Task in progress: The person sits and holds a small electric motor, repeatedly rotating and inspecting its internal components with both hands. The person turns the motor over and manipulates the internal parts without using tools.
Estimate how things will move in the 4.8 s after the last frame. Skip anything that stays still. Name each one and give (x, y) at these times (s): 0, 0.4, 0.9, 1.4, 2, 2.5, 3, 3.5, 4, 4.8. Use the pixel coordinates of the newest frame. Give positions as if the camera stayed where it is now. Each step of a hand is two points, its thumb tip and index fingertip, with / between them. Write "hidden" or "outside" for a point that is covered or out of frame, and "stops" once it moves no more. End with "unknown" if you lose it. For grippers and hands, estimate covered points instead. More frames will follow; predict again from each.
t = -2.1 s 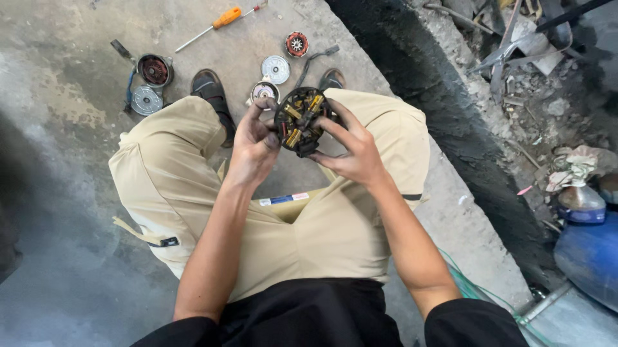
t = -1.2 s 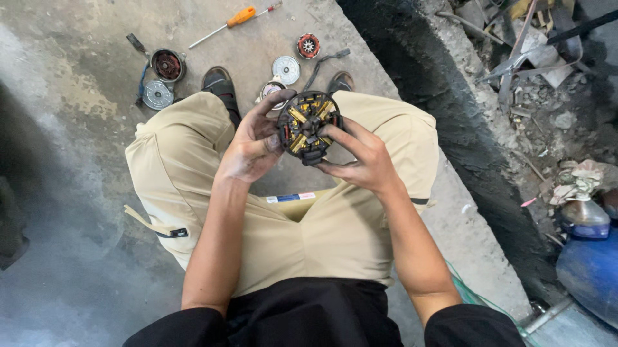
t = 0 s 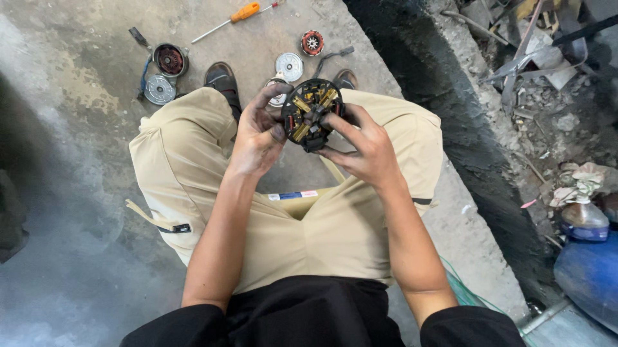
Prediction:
round black motor brush plate with brass holders: (313, 114) (282, 115) (268, 118) (264, 114) (274, 68) (282, 20) (330, 34) (334, 61) (303, 69) (322, 27)
left hand: (283, 128)/(288, 88) (258, 133)/(257, 89) (234, 133)/(239, 95) (229, 127)/(235, 86) (254, 81)/(246, 34) (264, 13)/outside (313, 48)/(304, 1) (313, 81)/(307, 31) (274, 76)/(255, 48) (294, 29)/outside
right hand: (320, 151)/(325, 116) (296, 156)/(297, 119) (283, 157)/(280, 123) (280, 154)/(278, 118) (287, 115)/(289, 70) (297, 70)/(296, 22) (338, 83)/(344, 36) (346, 110)/(346, 67) (318, 122)/(322, 60) (331, 91)/(345, 33)

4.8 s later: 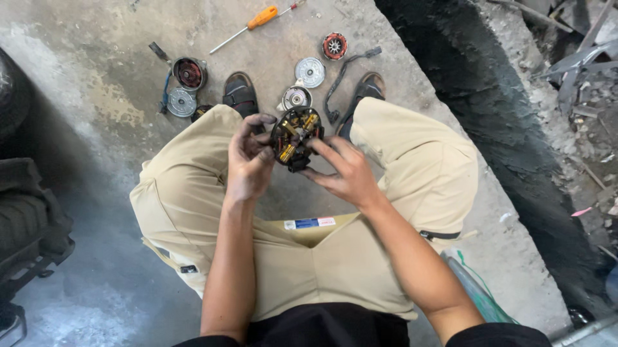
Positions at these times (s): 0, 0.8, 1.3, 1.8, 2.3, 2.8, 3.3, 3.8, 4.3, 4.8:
round black motor brush plate with brass holders: (296, 138) (314, 129) (317, 131) (332, 129) (357, 131) (384, 135) (378, 112) (379, 107) (393, 106) (395, 104)
left hand: (274, 149)/(268, 116) (295, 149)/(297, 108) (297, 154)/(302, 116) (309, 151)/(310, 104) (329, 156)/(336, 103) (364, 157)/(360, 103) (367, 140)/(351, 103) (367, 137)/(355, 115) (375, 140)/(374, 121) (371, 135)/(368, 118)
right hand: (305, 172)/(310, 143) (330, 162)/(330, 132) (334, 164)/(334, 135) (344, 168)/(345, 131) (386, 151)/(408, 110) (392, 144)/(409, 119) (377, 154)/(393, 116) (391, 146)/(398, 111) (397, 140)/(407, 110) (394, 141)/(413, 109)

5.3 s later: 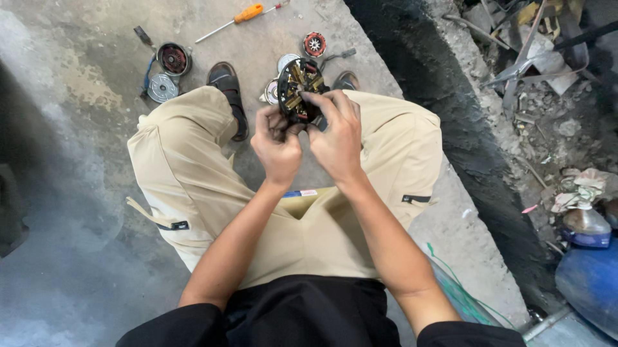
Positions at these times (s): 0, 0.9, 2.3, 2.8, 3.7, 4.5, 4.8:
round black motor brush plate with brass holders: (301, 92) (321, 89) (347, 93) (344, 92) (346, 87) (325, 88) (318, 91)
left hand: (292, 126)/(280, 103) (306, 118)/(302, 76) (313, 83)/(323, 78) (314, 86)/(332, 82) (329, 97)/(340, 86) (292, 104)/(313, 90) (280, 93)/(306, 83)
right hand: (312, 126)/(305, 95) (320, 122)/(325, 89) (335, 123)/(351, 93) (337, 123)/(348, 95) (346, 121)/(351, 98) (317, 124)/(334, 117) (345, 112)/(359, 98)

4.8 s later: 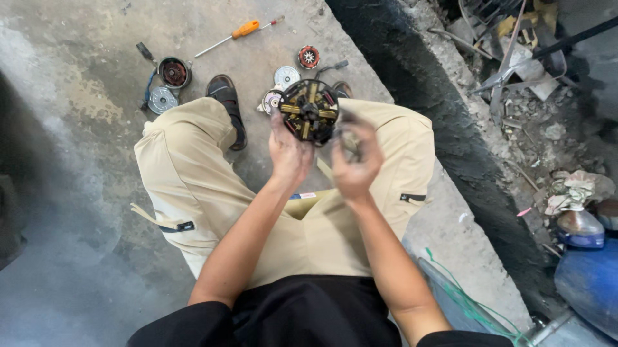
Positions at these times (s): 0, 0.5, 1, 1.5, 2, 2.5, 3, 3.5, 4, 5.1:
round black motor brush plate with brass holders: (308, 112) (316, 115) (319, 117) (321, 121) (324, 119) (322, 118) (325, 119) (324, 108) (320, 110) (301, 111)
left hand: (272, 114)/(297, 105) (279, 110)/(303, 103) (285, 111)/(310, 106) (288, 114)/(312, 115) (296, 114)/(317, 116) (301, 115)/(314, 116) (295, 115)/(320, 112) (294, 120)/(308, 107) (288, 122)/(305, 110) (269, 137)/(284, 108)
right hand: (333, 131)/(344, 119) (318, 122)/(330, 87) (320, 123)/(334, 77) (328, 122)/(333, 89) (328, 124)/(335, 106) (330, 121)/(331, 110) (338, 141)/(339, 121) (323, 142)/(331, 119) (314, 144)/(328, 120) (300, 148)/(308, 129)

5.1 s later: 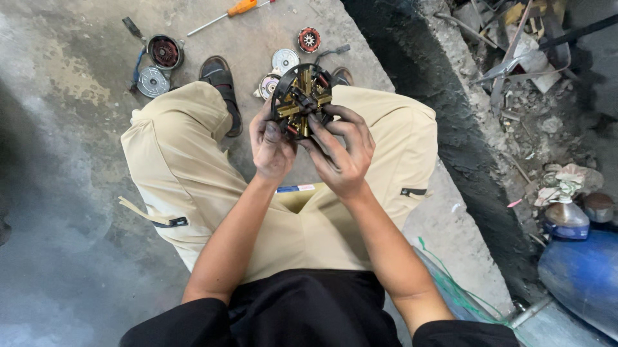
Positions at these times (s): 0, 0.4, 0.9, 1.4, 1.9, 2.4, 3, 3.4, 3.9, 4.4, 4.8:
round black motor brush plate with brass holders: (303, 100) (303, 92) (304, 92) (317, 96) (323, 97) (325, 99) (328, 101) (325, 97) (332, 101) (337, 111) (334, 108)
left hand: (269, 127)/(284, 95) (265, 110)/(287, 86) (267, 107)/(288, 85) (283, 109)/(297, 86) (288, 106)/(306, 87) (289, 105)/(310, 90) (293, 106)/(316, 89) (290, 108)/(310, 88) (298, 115)/(317, 86) (301, 115)/(321, 97) (299, 114)/(321, 94)
right hand: (301, 139)/(311, 121) (303, 131)/(311, 110) (332, 105)/(339, 80) (329, 106)/(326, 56) (331, 93)/(337, 71) (352, 109)/(340, 97) (353, 120)/(343, 100) (340, 139)/(343, 101) (342, 109)/(349, 80) (354, 111)/(342, 75) (346, 108)/(345, 95)

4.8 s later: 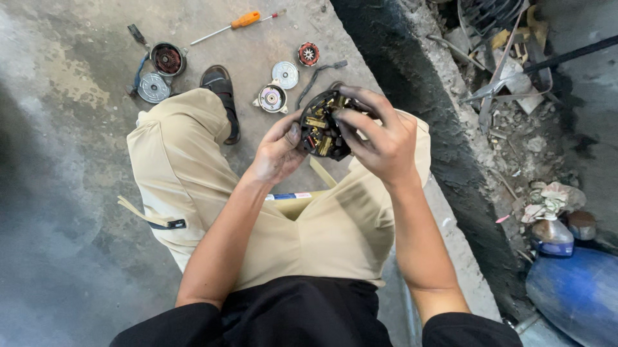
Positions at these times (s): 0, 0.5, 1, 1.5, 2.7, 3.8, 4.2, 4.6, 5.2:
round black motor brush plate with brass holders: (328, 123) (328, 123) (331, 116) (331, 115) (331, 113) (328, 111) (327, 113) (326, 112) (324, 109)
left hand: (294, 127)/(316, 110) (294, 125)/(318, 108) (301, 129)/(321, 106) (307, 134)/(324, 115) (312, 131)/(321, 113) stops

